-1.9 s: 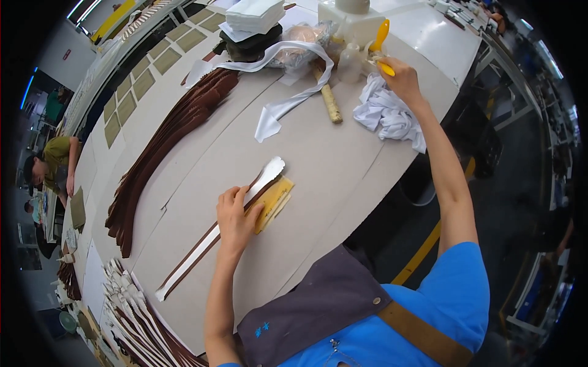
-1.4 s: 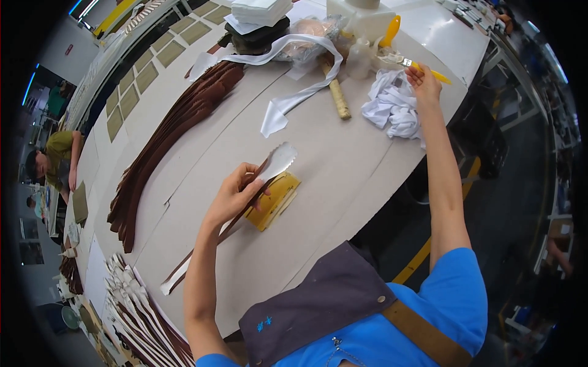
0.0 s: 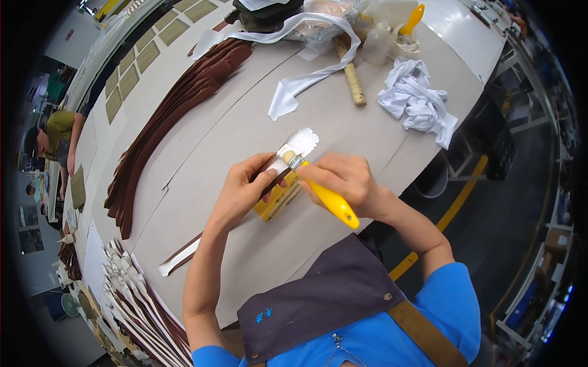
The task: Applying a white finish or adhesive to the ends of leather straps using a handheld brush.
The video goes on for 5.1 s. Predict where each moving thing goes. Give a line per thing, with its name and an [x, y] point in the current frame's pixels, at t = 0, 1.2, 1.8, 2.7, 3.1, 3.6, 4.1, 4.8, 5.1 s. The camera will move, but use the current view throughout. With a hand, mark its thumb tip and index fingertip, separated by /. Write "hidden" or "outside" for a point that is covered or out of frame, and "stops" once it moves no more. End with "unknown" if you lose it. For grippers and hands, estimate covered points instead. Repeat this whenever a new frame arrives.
yellow-handled brush: [321, 189] [346, 166] [351, 159] [299, 147] [294, 152] [337, 131] [330, 164] [423, 138] [366, 138]
brown and white leather strap: [230, 209] [233, 213] [233, 217] [230, 225] [233, 221] [234, 221] [235, 226] [239, 237] [230, 237]
left hand: [271, 168]/[282, 160] [275, 174]/[279, 164] [280, 181]/[277, 193] [271, 195]/[275, 185] [272, 195]/[277, 181] [274, 196]/[282, 187] [280, 200]/[282, 201] [313, 220]/[319, 193] [284, 211]/[282, 207]
right hand: [305, 188]/[304, 173] [332, 162]/[331, 151] [336, 156]/[332, 145] [287, 162]/[297, 159] [284, 167]/[293, 164] [322, 143]/[331, 142] [316, 170]/[322, 170] [420, 133]/[414, 129] [365, 143]/[355, 134]

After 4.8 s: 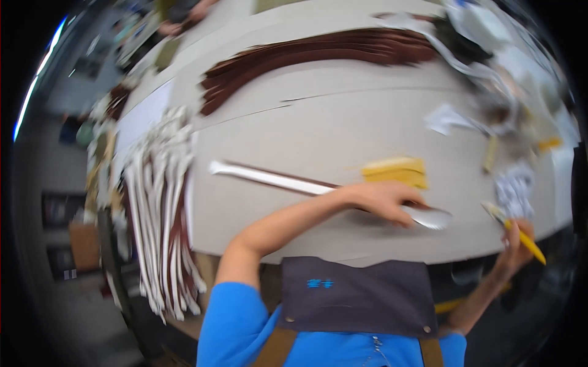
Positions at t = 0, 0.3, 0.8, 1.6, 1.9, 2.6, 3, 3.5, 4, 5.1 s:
yellow-handled brush: [514, 231] [487, 199] [425, 205] [169, 156] [129, 183] [339, 152] [435, 191] [462, 201] [492, 195] [474, 218]
brown and white leather strap: [327, 191] [315, 186] [309, 179] [150, 230] [132, 240] hidden hidden hidden hidden hidden
left hand: [410, 227]/[422, 209] [394, 202]/[393, 198] [273, 179]/[272, 164] [145, 280]/[145, 275] [141, 279]/[137, 274] [116, 272]/[110, 257] [98, 305]/[102, 233] outside/[383, 280] [389, 344]/[414, 287] [344, 92]/[348, 96]
right hand: [516, 226]/[514, 220] [484, 202]/[483, 190] [414, 214]/[415, 201] [178, 161]/[164, 164] [137, 179]/[129, 187] [345, 164]/[317, 155] [428, 201]/[424, 183] [444, 214]/[449, 198] [456, 230]/[466, 214] [465, 219]/[475, 206]

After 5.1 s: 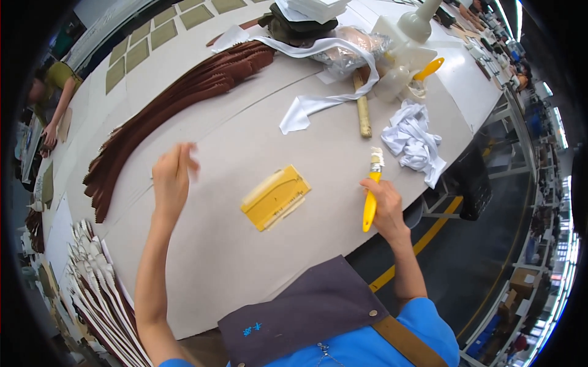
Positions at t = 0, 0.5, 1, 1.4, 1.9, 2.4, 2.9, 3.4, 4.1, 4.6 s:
yellow-handled brush: [372, 189] [457, 118] [425, 77] [427, 100] [445, 120] [370, 197] [343, 209] [343, 211] [382, 185] [365, 194]
brown and white leather strap: hidden [155, 126] [199, 215] [213, 229] [243, 224] [246, 222] [248, 227] [253, 231] [253, 231] [248, 234]
left hand: [189, 152]/[194, 153] [194, 112]/[195, 102] [233, 205]/[252, 190] [255, 185]/[254, 189] [274, 164]/[282, 172] [294, 159]/[307, 168] [285, 171]/[298, 170] [295, 192]/[303, 175] [290, 196]/[294, 176] [287, 200]/[293, 182]
right hand: [365, 194]/[366, 180] [451, 107]/[448, 105] [414, 75]/[414, 82] [424, 98]/[424, 94] [446, 114]/[436, 114] [353, 193]/[358, 183] [327, 202]/[332, 192] [326, 205]/[333, 195] [361, 180]/[365, 171] [347, 189]/[352, 181]

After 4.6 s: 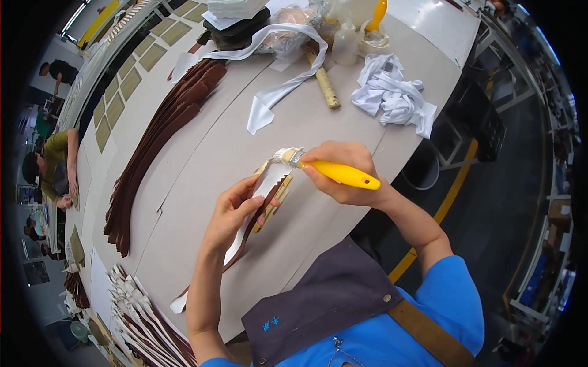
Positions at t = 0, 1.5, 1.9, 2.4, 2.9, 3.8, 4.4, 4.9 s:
yellow-handled brush: [329, 170] [299, 164] [290, 167] [337, 144] [280, 174] [264, 163] [260, 154] [293, 132]
brown and white leather strap: [237, 239] [223, 249] [224, 249] [221, 252] [221, 255] [224, 253] stops
left hand: [263, 197]/[269, 177] [275, 199]/[274, 207] [275, 202]/[274, 209] [270, 207]/[268, 214] [273, 211]/[274, 212] [272, 217]/[274, 205] [270, 216]/[273, 204] [267, 216]/[271, 206]
right hand: [309, 170]/[307, 161] [287, 180]/[294, 175] [281, 179]/[289, 174] [305, 157]/[315, 156] [272, 185]/[280, 181] [257, 178]/[267, 174] [251, 174]/[265, 169] [276, 151]/[285, 150]

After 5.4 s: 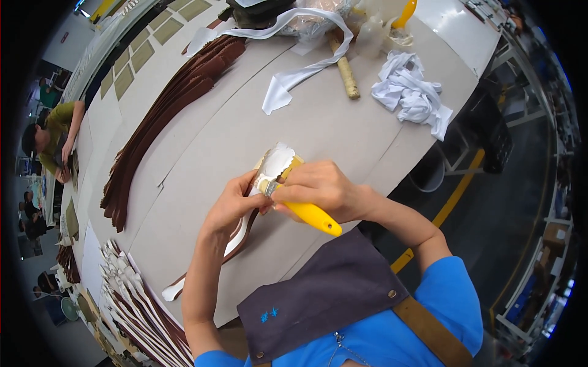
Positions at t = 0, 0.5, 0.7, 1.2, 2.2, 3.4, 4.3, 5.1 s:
yellow-handled brush: [299, 206] [362, 129] [414, 97] [426, 39] [398, 38] [437, 71] [319, 181] [322, 176]
brown and white leather strap: [239, 234] [242, 236] [219, 211] [231, 202] [240, 215] [227, 208] [231, 217] [238, 218]
left hand: [276, 196]/[277, 185] [287, 199]/[283, 186] [192, 134]/[200, 97] [113, 247]/[112, 239] [341, 201]/[349, 192] [265, 155]/[268, 152] [268, 156]/[285, 151] [272, 168]/[281, 156]
right hand: [281, 210]/[284, 198] [346, 130]/[344, 125] [414, 90]/[404, 92] [421, 33]/[418, 34] [396, 35]/[400, 35] [439, 65]/[428, 64] [308, 171]/[302, 161] [303, 175]/[300, 164]

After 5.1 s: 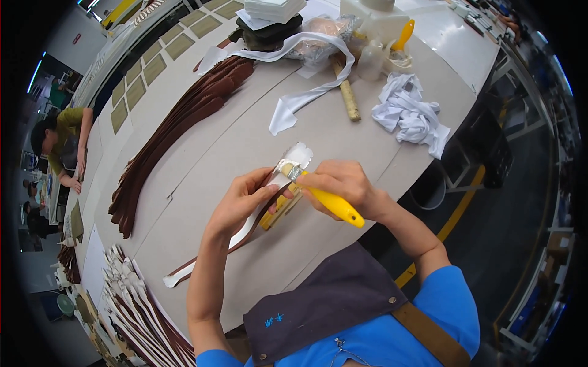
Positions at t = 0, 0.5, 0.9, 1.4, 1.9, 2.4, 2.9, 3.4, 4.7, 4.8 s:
yellow-handled brush: [322, 195] [345, 168] [333, 179] [345, 165] [303, 165] [289, 163] [293, 166] [323, 144] [304, 223] [306, 219]
brown and white leather strap: [244, 230] [245, 229] [241, 233] [234, 235] [231, 238] [231, 240] [233, 241] [240, 243] [244, 251] [244, 250]
left hand: [277, 186]/[286, 175] [273, 188]/[280, 174] [271, 191]/[278, 175] [280, 192]/[281, 187] [280, 200]/[282, 185] [269, 214]/[279, 188] [269, 217]/[277, 187] [269, 219]/[278, 190] [271, 224]/[283, 198] [271, 225]/[284, 199]
right hand: [305, 193]/[303, 183] [329, 165]/[328, 154] [317, 178]/[317, 168] [323, 175]/[326, 171] [292, 177]/[300, 174] [276, 179]/[284, 178] [281, 181]/[287, 181] [308, 157]/[314, 158] [292, 219]/[284, 214] [292, 214]/[284, 209]

